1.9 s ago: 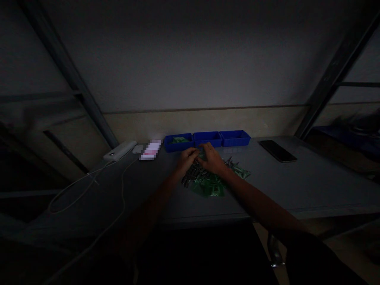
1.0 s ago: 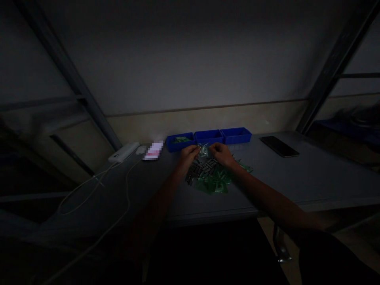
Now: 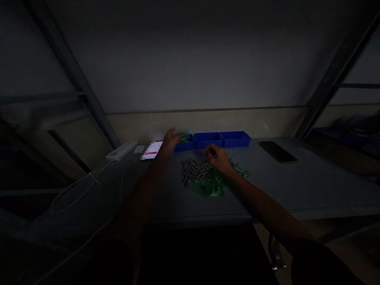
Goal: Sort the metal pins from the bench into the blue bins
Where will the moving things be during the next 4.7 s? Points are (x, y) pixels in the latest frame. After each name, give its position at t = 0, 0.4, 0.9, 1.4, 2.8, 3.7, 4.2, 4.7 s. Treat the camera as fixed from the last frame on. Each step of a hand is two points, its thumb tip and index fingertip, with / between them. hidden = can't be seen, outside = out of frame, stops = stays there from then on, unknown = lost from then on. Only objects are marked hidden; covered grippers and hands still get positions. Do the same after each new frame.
left hand: (184, 137)/(178, 130) (196, 158)/(195, 154) (209, 163)/(210, 160) (235, 170)/(237, 169) (191, 151)/(191, 151) (190, 147)/(191, 147) (199, 155)/(198, 154) (199, 155)/(199, 153)
right hand: (208, 154)/(205, 154) (220, 154)/(216, 153) (232, 145)/(235, 150) (233, 145)/(233, 150) (212, 155)/(213, 156) (195, 157)/(194, 155) (201, 154)/(203, 154) (200, 152)/(201, 152)

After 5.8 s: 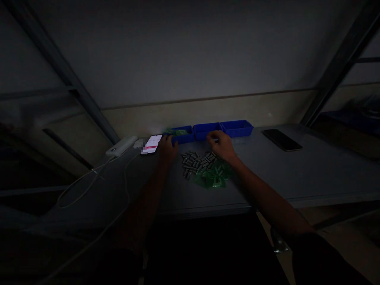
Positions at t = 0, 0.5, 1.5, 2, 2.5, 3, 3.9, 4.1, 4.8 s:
small green plastic bag: hidden hidden (219, 161) (197, 132) (191, 141) (197, 140) stops
left hand: (176, 139)/(173, 134) (191, 141)/(191, 139) (202, 149)/(205, 149) (186, 133)/(195, 143) (190, 141)/(189, 139) (192, 145)/(193, 143) (181, 133)/(175, 137) (184, 133)/(180, 136) (194, 142)/(196, 138)
right hand: (207, 137)/(205, 137) (216, 167)/(213, 155) (222, 167)/(221, 162) (200, 132)/(201, 134) (196, 141)/(196, 147) (199, 139)/(199, 141) (199, 140)/(196, 139) (200, 139)/(197, 137) (199, 136)/(198, 141)

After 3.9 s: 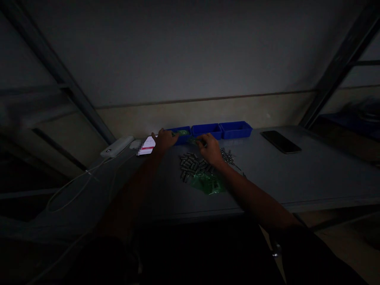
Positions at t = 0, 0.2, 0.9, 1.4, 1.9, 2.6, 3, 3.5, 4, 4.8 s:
small green plastic bag: (192, 142) (193, 142) (194, 141) (194, 139) (180, 130) (177, 134) stops
left hand: (180, 135)/(173, 139) (183, 135)/(178, 138) (193, 145)/(195, 140) (186, 136)/(194, 142) (176, 128)/(172, 123) (201, 151)/(201, 149) (207, 160)/(207, 158) (196, 154)/(202, 153) (198, 157)/(197, 158) (194, 145)/(195, 147)
right hand: (198, 143)/(195, 141) (199, 141)/(196, 139) (198, 138)/(196, 143) (201, 142)/(195, 139) (202, 146)/(194, 140) (207, 137)/(205, 138) (211, 146)/(212, 140) (208, 151)/(210, 141) (206, 148)/(211, 142) (199, 150)/(195, 147)

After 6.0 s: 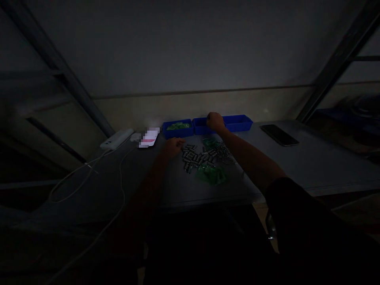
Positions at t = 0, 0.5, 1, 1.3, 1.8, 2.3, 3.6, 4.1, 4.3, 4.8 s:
short metal pin: hidden hidden hidden (197, 140) (208, 125) (212, 125) hidden hidden hidden hidden
long thin metal pin: hidden hidden hidden hidden hidden hidden (204, 138) (203, 136) (219, 121) (232, 117)
left hand: (181, 144)/(186, 142) (185, 144)/(184, 146) (194, 139)/(194, 146) (195, 141)/(195, 140) (187, 143)/(190, 144) (188, 148)/(188, 146) (204, 143)/(204, 142) (200, 137)/(200, 144) (206, 141)/(206, 144) (248, 177)/(248, 173)
right hand: (209, 120)/(208, 118) (212, 130)/(210, 131) (199, 145)/(198, 143) (199, 141)/(199, 144) (208, 126)/(209, 126) (212, 125)/(213, 124) (205, 137)/(206, 136) (206, 136)/(209, 144) (221, 120)/(222, 126) (231, 116)/(236, 115)

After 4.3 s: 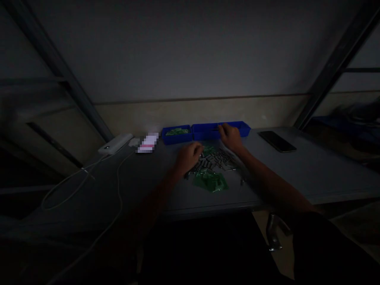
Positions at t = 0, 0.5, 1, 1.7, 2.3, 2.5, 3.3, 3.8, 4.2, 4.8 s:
long thin metal pin: (217, 128) (230, 124) hidden hidden hidden hidden hidden hidden hidden hidden
long thin metal pin: hidden hidden hidden (213, 142) (210, 141) (210, 141) (235, 131) hidden hidden hidden
long thin metal pin: hidden hidden hidden hidden hidden hidden hidden (208, 149) (209, 145) (236, 131)
left hand: (204, 148)/(203, 151) (246, 185)/(246, 181) (243, 180)/(236, 174) (211, 146)/(214, 144) (206, 143)/(209, 140) (206, 143)/(207, 142) (220, 172)/(220, 171) (207, 151)/(208, 154) (205, 146)/(206, 151) (230, 168)/(228, 169)
right hand: (219, 128)/(219, 133) (229, 123)/(234, 122) (224, 134)/(224, 136) (221, 135)/(218, 141) (212, 145)/(214, 149) (213, 142)/(218, 148) (235, 128)/(236, 129) (214, 143)/(214, 145) (213, 146)/(213, 148) (236, 128)/(237, 129)

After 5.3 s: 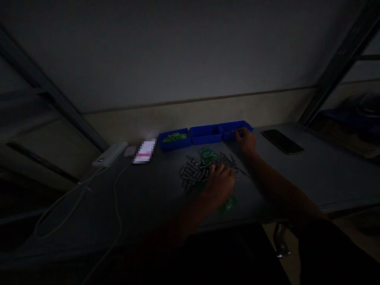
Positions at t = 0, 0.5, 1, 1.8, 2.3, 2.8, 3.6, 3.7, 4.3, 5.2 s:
heap of green plastic bags: (225, 204) (216, 195) stops
long thin metal pin: hidden hidden hidden hidden hidden (199, 151) (201, 148) (200, 148) (236, 128) hidden
left hand: (233, 180)/(232, 180) (215, 159)/(220, 161) (206, 154)/(210, 151) (196, 156)/(201, 156) (197, 146)/(201, 147) (199, 152)/(203, 154) (198, 150)/(199, 152) (198, 150)/(199, 153) (233, 186)/(227, 180) (215, 162)/(215, 163)
right hand: (235, 131)/(236, 132) (231, 131)/(231, 131) (233, 136)/(232, 131) (235, 132)/(233, 132) (210, 144)/(209, 147) (199, 151)/(198, 157) (203, 149)/(204, 153) (202, 149)/(204, 153) (237, 126)/(239, 127) (221, 138)/(221, 141)

